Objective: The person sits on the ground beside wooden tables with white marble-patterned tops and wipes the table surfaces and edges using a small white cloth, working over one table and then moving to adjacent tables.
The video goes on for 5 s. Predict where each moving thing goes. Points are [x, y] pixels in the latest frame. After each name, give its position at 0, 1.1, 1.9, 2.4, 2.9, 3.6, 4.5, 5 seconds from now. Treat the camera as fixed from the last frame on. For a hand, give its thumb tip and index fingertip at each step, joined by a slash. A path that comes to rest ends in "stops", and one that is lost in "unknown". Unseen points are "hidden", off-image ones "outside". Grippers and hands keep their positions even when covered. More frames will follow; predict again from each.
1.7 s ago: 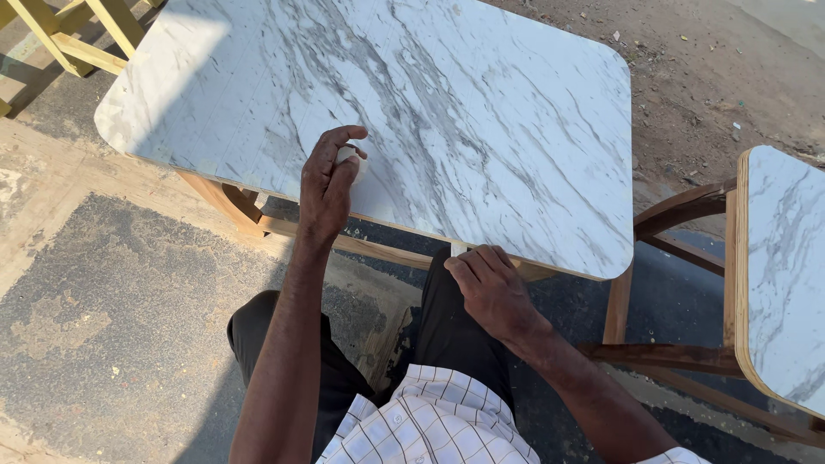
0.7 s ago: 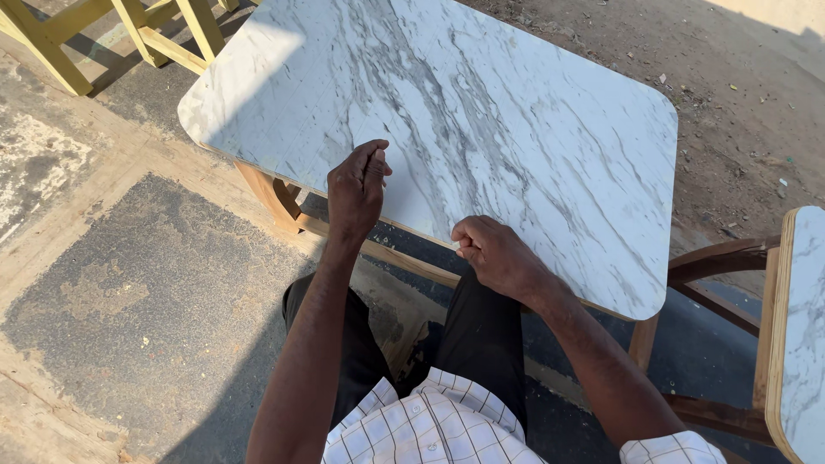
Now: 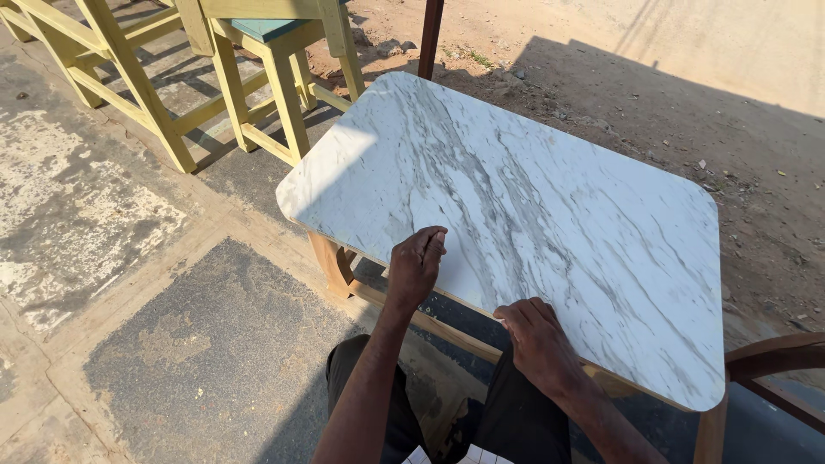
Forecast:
left hand: [441, 233]/[444, 230] [425, 286]/[429, 274] unknown
right hand: [506, 325]/[498, 312] [478, 304]/[476, 285] unknown

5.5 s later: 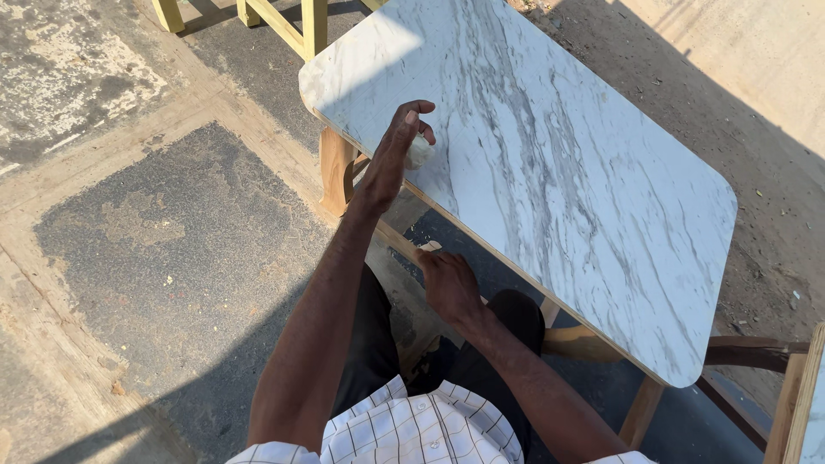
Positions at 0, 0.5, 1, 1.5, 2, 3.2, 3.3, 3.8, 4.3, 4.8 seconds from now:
small crumpled white wad of tape: [418, 151] hidden hidden hidden hidden [366, 172] [377, 175] [352, 203] [359, 172] [366, 140]
left hand: [408, 121]/[428, 119] [409, 187]/[416, 170] [418, 84]/[421, 109] [416, 84]/[420, 108] [407, 89]/[419, 119] [343, 145]/[364, 133] [367, 152]/[379, 146] [346, 184]/[356, 164] [382, 66]/[385, 74] [390, 69]/[391, 92]
right hand: [421, 275]/[417, 255] [449, 196]/[447, 181] [434, 186]/[426, 169] [439, 177]/[430, 165] [440, 201]/[440, 164] [407, 178]/[397, 154] [407, 175]/[403, 151] [408, 166]/[402, 149] [410, 163]/[404, 153] [410, 175]/[408, 141]

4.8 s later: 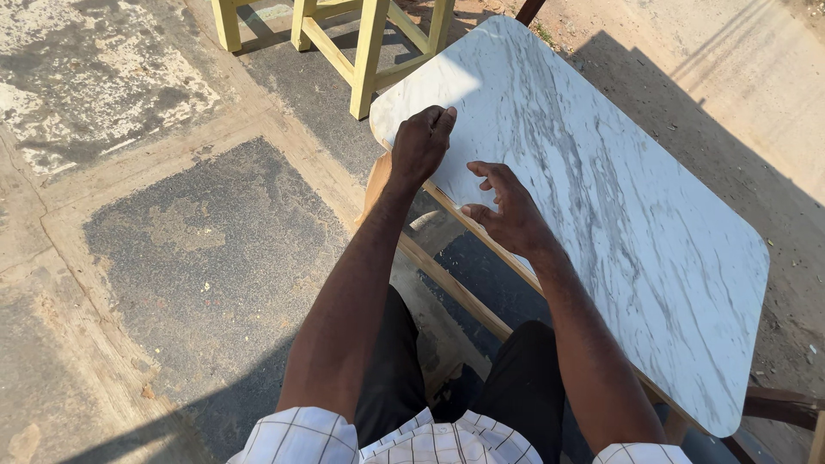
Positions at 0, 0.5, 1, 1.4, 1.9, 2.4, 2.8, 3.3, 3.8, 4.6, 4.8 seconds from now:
small crumpled white wad of tape: [426, 174] [436, 145] [424, 132] [402, 139] [422, 148] [429, 146] [383, 219] [409, 118] [413, 120] [362, 206] [360, 185]
left hand: [453, 111]/[449, 131] [437, 115]/[446, 123] [440, 100]/[432, 122] [398, 95]/[408, 133] [418, 108]/[428, 143] [427, 115]/[440, 131] [400, 199]/[410, 194] [431, 93]/[432, 119] [435, 97]/[435, 122] [375, 198]/[383, 185] [355, 176]/[371, 151]
right hand: [463, 209]/[465, 178] [400, 268]/[398, 253] [462, 212]/[463, 188] [450, 224]/[448, 211] [454, 240]/[464, 212] [407, 289]/[409, 280] [443, 228]/[446, 213] [431, 204]/[434, 189] [442, 198]/[440, 177] [420, 205]/[419, 193] [420, 180]/[419, 166]

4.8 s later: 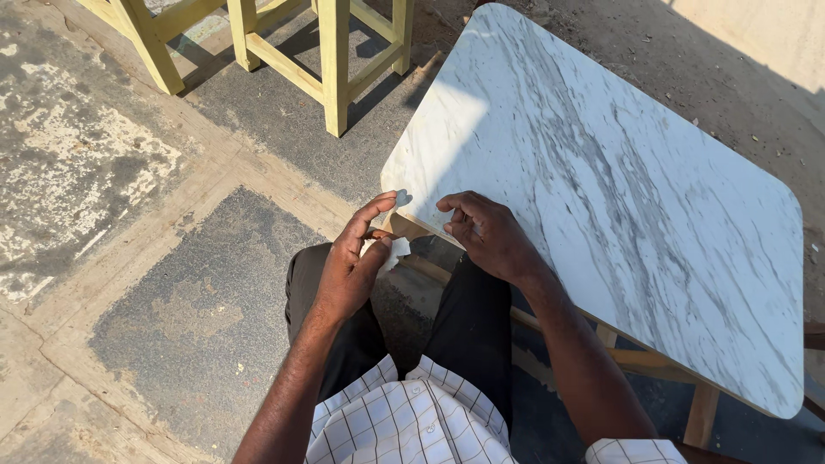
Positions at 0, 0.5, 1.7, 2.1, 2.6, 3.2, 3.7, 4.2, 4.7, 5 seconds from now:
small crumpled white wad of tape: [389, 253] [364, 267] [351, 265] [365, 288] [371, 270] [362, 278] [368, 268] [376, 266] [369, 271] [368, 272]
left hand: [381, 244]/[391, 212] [365, 236]/[382, 239] [344, 250]/[360, 239] [361, 258]/[372, 255] [377, 243]/[382, 236] [372, 255]/[379, 250] [358, 233]/[370, 231] [363, 229]/[388, 240] [355, 235]/[381, 245] [355, 235]/[380, 245]
right hand: [449, 226]/[444, 210] [440, 219]/[431, 203] [425, 263]/[416, 249] [391, 277]/[387, 258] [437, 238]/[436, 227] [430, 231]/[427, 228] [384, 295]/[375, 282] [411, 199]/[405, 186] [410, 201]/[402, 171] [406, 205]/[404, 168]

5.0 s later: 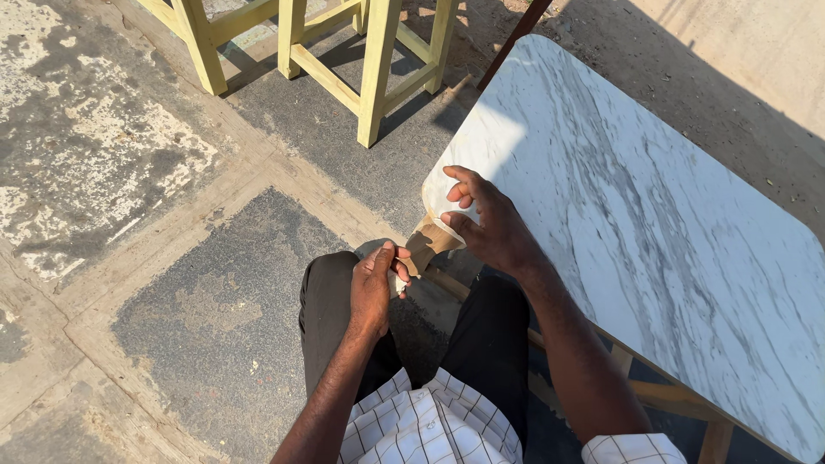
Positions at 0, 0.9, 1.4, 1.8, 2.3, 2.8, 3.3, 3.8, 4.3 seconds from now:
wooden table with white marble-patterned top: [632, 247] [632, 247] [632, 247] [611, 220] [594, 209] [579, 182] [526, 232] [599, 333] [610, 389]
small crumpled white wad of tape: [396, 282] [381, 314] [482, 399] outside outside outside outside hidden hidden
left hand: [387, 245]/[409, 257] [393, 277]/[396, 286] [472, 326]/[468, 329] [467, 365]/[455, 373] outside outside outside outside outside
right hand: [442, 220]/[443, 185] [448, 333]/[441, 322] [752, 394]/[789, 406] [746, 395]/[755, 414] [742, 331]/[725, 346] [723, 302]/[685, 304] [592, 413]/[558, 415] outside outside

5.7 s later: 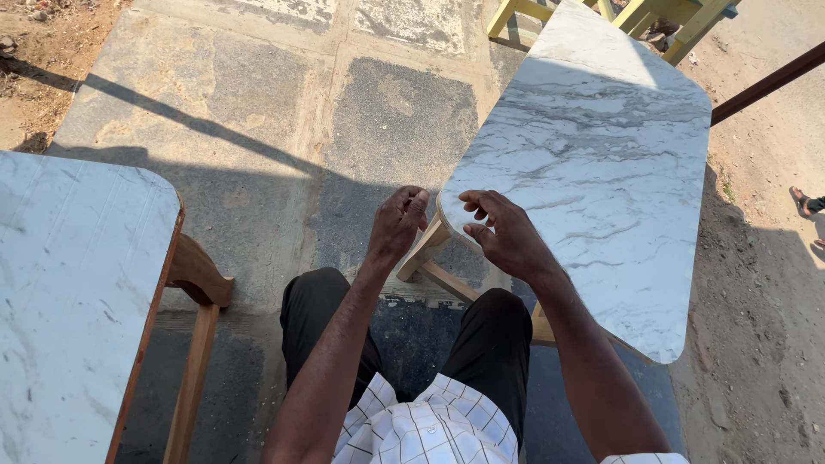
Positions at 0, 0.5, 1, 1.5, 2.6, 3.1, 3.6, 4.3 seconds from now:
small crumpled white wad of tape: hidden hidden hidden hidden hidden [358, 276] [420, 287] hidden
left hand: [430, 192]/[430, 192] [448, 235]/[448, 203] [451, 232]/[449, 201] [439, 222]/[449, 206] [422, 238]/[423, 223] [342, 256]/[359, 250] [422, 260]/[430, 248] [446, 168]/[469, 188]
right hand: [461, 229]/[458, 202] [459, 233]/[461, 209] [462, 233]/[464, 209] [461, 229]/[463, 208] [456, 234]/[461, 215] [403, 296]/[394, 274] [476, 265]/[480, 234] [475, 252]/[475, 237]

